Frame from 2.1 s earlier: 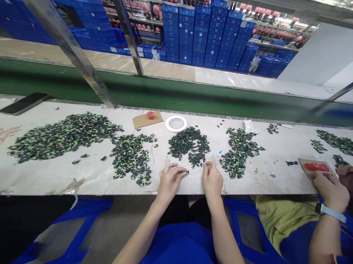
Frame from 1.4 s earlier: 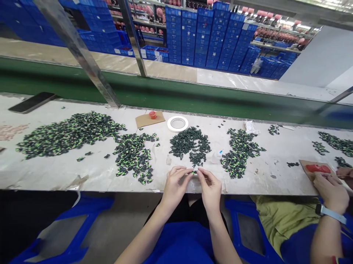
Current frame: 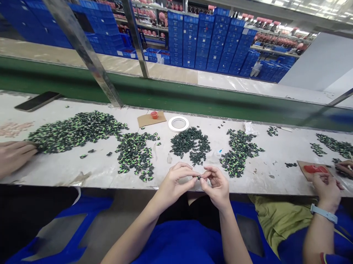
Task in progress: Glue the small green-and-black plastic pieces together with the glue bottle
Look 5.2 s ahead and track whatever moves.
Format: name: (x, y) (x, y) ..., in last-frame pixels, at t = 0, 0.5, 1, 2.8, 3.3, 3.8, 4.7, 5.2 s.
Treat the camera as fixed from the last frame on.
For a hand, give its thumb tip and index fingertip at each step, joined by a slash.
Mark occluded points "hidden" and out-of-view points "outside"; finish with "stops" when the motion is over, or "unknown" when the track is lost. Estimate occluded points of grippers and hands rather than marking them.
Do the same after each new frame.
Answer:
small glue bottle with blue tip: (217, 154) (217, 154) (217, 154) (217, 154) (217, 154) (217, 154) (219, 156) (210, 170)
green-and-black plastic piece: (199, 177) (192, 179) (177, 173) hidden hidden hidden hidden hidden
small dark plastic piece: (200, 177) (192, 179) (177, 173) hidden hidden hidden hidden hidden
left hand: (196, 179)/(201, 176) (188, 174)/(194, 179) (170, 167)/(176, 166) (153, 154)/(155, 151) (158, 144)/(158, 144) (162, 149)/(163, 151) (189, 173)/(192, 171) (189, 172)/(189, 172)
right hand: (200, 179)/(203, 168) (196, 184)/(201, 172) (193, 177)/(191, 170) (243, 168)/(251, 163) unknown

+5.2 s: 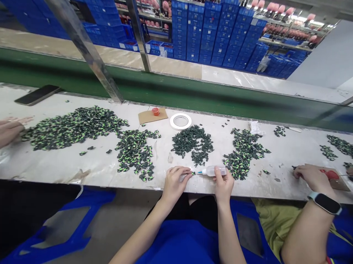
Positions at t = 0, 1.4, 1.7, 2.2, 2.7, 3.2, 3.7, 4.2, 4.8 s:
small glue bottle with blue tip: (212, 172) (210, 171) (213, 171) (218, 156) stops
green-and-black plastic piece: (194, 173) (194, 173) (194, 173) (193, 173) (194, 173) (194, 172) (194, 171) (194, 172) (198, 179)
small dark plastic piece: hidden hidden hidden hidden (204, 164) (206, 166) (196, 170) (195, 172) (199, 179)
left hand: (190, 173)/(191, 172) (191, 174)/(191, 173) (191, 174)/(191, 173) (190, 173)/(191, 173) (192, 174)/(194, 173) (191, 172)/(193, 171) (191, 172)/(194, 169) (192, 174)/(195, 172) (196, 181)/(199, 179)
right hand: (216, 166)/(215, 173) (214, 166)/(214, 173) (218, 166)/(218, 172) (212, 158)/(226, 157) (204, 163)/(203, 163) (204, 167)/(205, 169) (197, 173)/(195, 171) (196, 175)/(193, 174) (200, 182)/(199, 185)

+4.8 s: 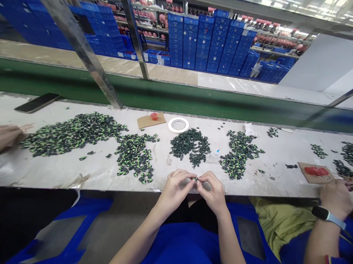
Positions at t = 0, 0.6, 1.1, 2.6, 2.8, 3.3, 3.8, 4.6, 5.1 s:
small glue bottle with blue tip: (214, 155) (214, 155) (214, 155) (204, 172) (204, 172) (203, 172) (204, 172) (218, 161) (215, 158)
left hand: (194, 181)/(197, 179) (196, 183)/(199, 181) (154, 155)/(153, 153) (186, 173)/(187, 170) (185, 173)/(187, 171) (186, 173)/(187, 170) (186, 173)/(187, 170) (186, 173)/(187, 170) (181, 159)/(182, 159)
right hand: (198, 181)/(197, 184) (199, 182)/(199, 187) (231, 162)/(237, 159) (204, 167)/(204, 175) (204, 167)/(203, 175) (204, 167)/(203, 175) (205, 166)/(204, 175) (216, 164)/(220, 162) (209, 163)/(226, 157)

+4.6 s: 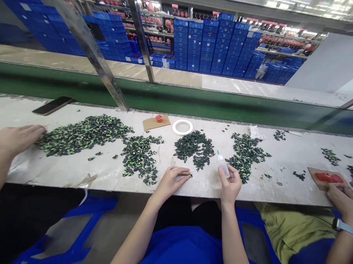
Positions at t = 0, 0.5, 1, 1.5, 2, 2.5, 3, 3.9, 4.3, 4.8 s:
small glue bottle with blue tip: (222, 165) (219, 162) (219, 161) (219, 161) (219, 161) (219, 161) (219, 161) (219, 160) (221, 166) (214, 175)
green-and-black plastic piece: (191, 175) (190, 176) (190, 176) (193, 177) (197, 177) (200, 179) (204, 179) hidden hidden hidden
small dark plastic piece: hidden hidden (196, 170) (194, 176) (197, 177) (200, 179) (205, 179) hidden hidden hidden
green-and-black plastic piece: hidden hidden hidden hidden hidden hidden hidden hidden (184, 170) (193, 175)
left hand: (189, 176)/(191, 172) (185, 161)/(186, 161) (191, 171)/(195, 171) (189, 176)/(193, 176) (195, 178)/(196, 177) (197, 180)/(201, 178) (202, 182)/(206, 178) (162, 144)/(166, 145) (182, 167)/(184, 169) (191, 176)/(194, 167)
right hand: (220, 168)/(224, 166) (212, 166)/(230, 160) (198, 172)/(195, 171) (195, 176)/(193, 177) (199, 178)/(198, 179) (201, 183)/(203, 171) (204, 183)/(208, 175) (213, 164)/(220, 159) (214, 170)/(222, 168) (215, 171)/(216, 178)

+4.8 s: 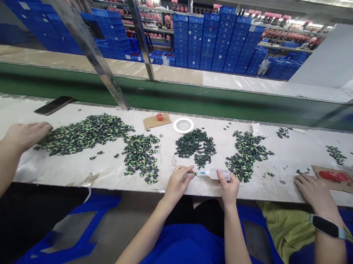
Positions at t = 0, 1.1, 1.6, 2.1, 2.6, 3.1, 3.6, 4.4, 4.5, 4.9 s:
small glue bottle with blue tip: (216, 174) (211, 173) (211, 173) (225, 163) (219, 161) stops
green-and-black plastic piece: (195, 174) (195, 174) (194, 174) (194, 174) (194, 174) (195, 175) (195, 175) (198, 175) (199, 175) (202, 177)
left hand: (193, 174)/(196, 166) (192, 174)/(194, 167) (192, 174)/(194, 167) (193, 173)/(195, 169) (195, 162)/(198, 165) (199, 174)/(202, 176) (192, 175)/(196, 175) (196, 176)/(198, 173) (196, 176)/(198, 174) (199, 178)/(202, 177)
right hand: (217, 170)/(217, 177) (212, 169)/(214, 179) (212, 169)/(214, 179) (219, 167)/(229, 168) (211, 161)/(223, 157) (204, 175)/(200, 176) (203, 173)/(201, 173) (201, 175)/(198, 174) (201, 176)/(199, 174) (203, 180)/(201, 177)

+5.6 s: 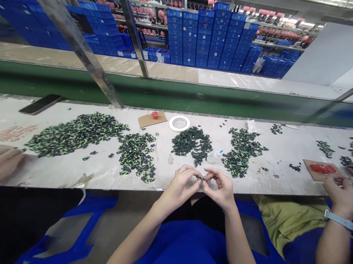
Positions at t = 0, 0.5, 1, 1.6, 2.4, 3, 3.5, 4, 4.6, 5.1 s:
small glue bottle with blue tip: (214, 156) (214, 156) (214, 156) (216, 157) (214, 171) (208, 172) (206, 171) (207, 172) (212, 170) (218, 161)
left hand: (199, 180)/(203, 179) (200, 181)/(203, 179) (167, 152)/(168, 148) (158, 134)/(158, 136) (188, 173)/(190, 167) (188, 173)/(189, 168) (188, 172)/(189, 167) (188, 172)/(189, 168) (188, 173)/(190, 168) (193, 162)/(196, 161)
right hand: (203, 182)/(203, 170) (202, 182)/(202, 173) (228, 163)/(235, 158) (209, 160)/(214, 156) (218, 167)/(217, 176) (210, 168)/(213, 180) (210, 168)/(213, 180) (210, 168)/(214, 180) (216, 167)/(216, 175) (210, 161)/(220, 157)

